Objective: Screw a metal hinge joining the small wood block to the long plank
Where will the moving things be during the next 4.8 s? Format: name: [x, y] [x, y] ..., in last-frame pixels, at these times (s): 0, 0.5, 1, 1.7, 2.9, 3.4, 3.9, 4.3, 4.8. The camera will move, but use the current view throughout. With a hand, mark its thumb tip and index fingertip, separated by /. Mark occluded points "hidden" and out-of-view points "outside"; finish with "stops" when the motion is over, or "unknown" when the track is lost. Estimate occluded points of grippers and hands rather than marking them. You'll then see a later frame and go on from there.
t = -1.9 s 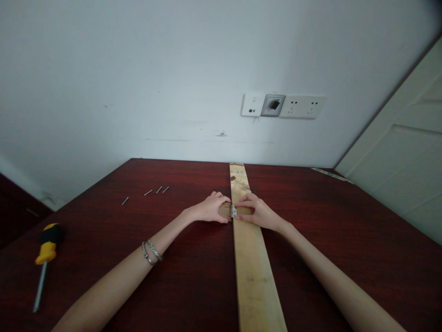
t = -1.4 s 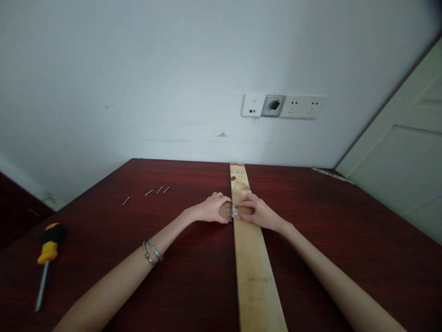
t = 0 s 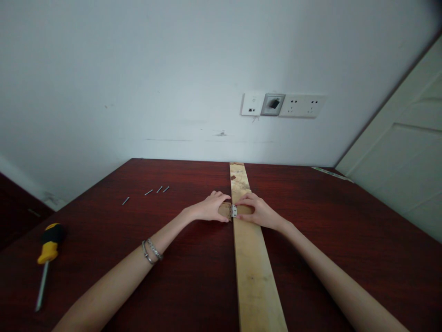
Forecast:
silver screw: [126, 201] [126, 201] [126, 201] [126, 201] [126, 201] [126, 201] [123, 203] [124, 204] [166, 163]
left hand: [229, 223]/[232, 200] [232, 221]/[233, 203] [233, 218]/[233, 207] [233, 219]/[232, 208] [218, 189]/[221, 183] [127, 185]/[128, 187] [123, 202]/[123, 204] [126, 203]/[124, 204] [166, 161]/[169, 163]
right hand: [238, 217]/[233, 206] [238, 217]/[233, 206] [238, 217]/[233, 206] [238, 217]/[233, 206] [250, 193]/[246, 194] [247, 194]/[243, 195] [243, 197]/[241, 197] [243, 196]/[241, 197] [240, 195]/[237, 196]

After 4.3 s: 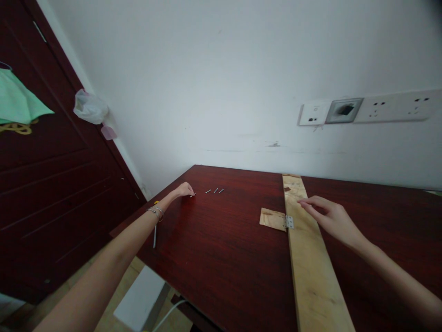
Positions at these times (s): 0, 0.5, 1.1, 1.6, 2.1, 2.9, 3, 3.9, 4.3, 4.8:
silver screw: [193, 196] [227, 167] [280, 195] [287, 200] [288, 202] [299, 210] [297, 211] [292, 216] stops
left hand: [194, 195]/[192, 196] [228, 165]/[228, 167] [282, 194]/[279, 193] [289, 201]/[288, 202] [290, 202]/[286, 202] [279, 192]/[274, 193] [276, 190]/[272, 192] [272, 189]/[267, 191] stops
right hand: [303, 205]/[299, 207] [298, 202]/[294, 204] [295, 198]/[291, 196] [292, 201]/[288, 200] [291, 202]/[287, 201] [299, 209]/[298, 211] [298, 210]/[297, 212] [293, 213]/[292, 214] stops

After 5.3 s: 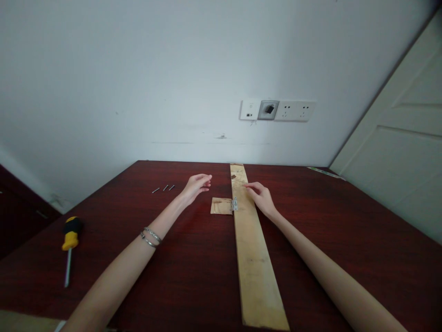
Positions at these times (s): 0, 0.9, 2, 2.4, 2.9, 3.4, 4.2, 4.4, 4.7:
silver screw: [155, 190] [155, 190] [161, 182] [206, 169] [224, 190] [228, 195] [231, 198] [239, 201] [239, 203]
left hand: [213, 177]/[210, 179] [155, 180]/[155, 180] [162, 182]/[161, 182] [205, 168]/[205, 170] [224, 190]/[223, 191] [229, 194]/[228, 196] [226, 197]/[224, 196] [216, 188]/[214, 190] [206, 181]/[205, 186]
right hand: [249, 189]/[245, 187] [256, 190]/[251, 189] [256, 190]/[251, 188] [246, 188]/[242, 187] [237, 188]/[233, 185] [230, 194]/[226, 193] [232, 197]/[230, 198] [239, 200]/[239, 201] [240, 204]/[238, 204]

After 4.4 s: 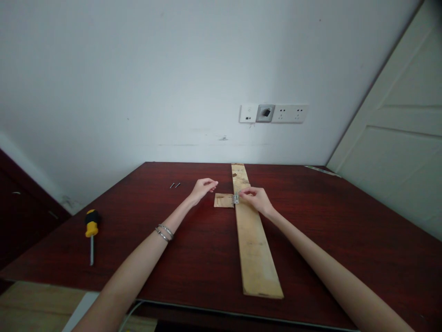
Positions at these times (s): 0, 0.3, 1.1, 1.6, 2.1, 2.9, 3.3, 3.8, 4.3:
silver screw: [172, 185] [172, 185] [172, 185] [172, 185] [172, 185] [172, 186] [190, 164] [224, 169] [224, 175]
left hand: [218, 183]/[217, 185] [210, 178]/[209, 183] [208, 178]/[208, 183] [207, 176]/[207, 182] [172, 177]/[171, 177] [175, 184]/[171, 183] [191, 165]/[190, 166] [224, 170]/[224, 171] [225, 177]/[224, 178]
right hand: [240, 193]/[239, 195] [240, 197]/[239, 199] [239, 201]/[237, 202] [238, 202]/[238, 200] [246, 190]/[244, 192] [245, 190]/[243, 192] [241, 185]/[239, 187] [231, 173]/[228, 174] [232, 173]/[229, 173]

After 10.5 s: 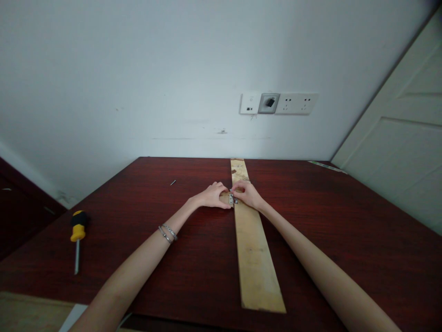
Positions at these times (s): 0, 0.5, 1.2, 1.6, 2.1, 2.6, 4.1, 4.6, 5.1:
silver screw: [173, 183] [173, 183] [173, 183] [173, 183] [173, 183] [173, 183] [193, 165] [224, 171] [229, 176]
left hand: [231, 210]/[229, 195] [231, 209]/[229, 195] [231, 209]/[228, 194] [230, 210]/[229, 195] [230, 211]/[229, 194] [213, 181]/[212, 175] [192, 168]/[193, 169] [224, 174]/[223, 174] [229, 179]/[229, 180]
right hand: [232, 192]/[231, 193] [232, 192]/[232, 193] [233, 194]/[230, 193] [241, 185]/[236, 184] [240, 184]/[236, 184] [242, 182]/[238, 182] [237, 178]/[234, 179] [233, 174]/[229, 173] [231, 176]/[229, 177]

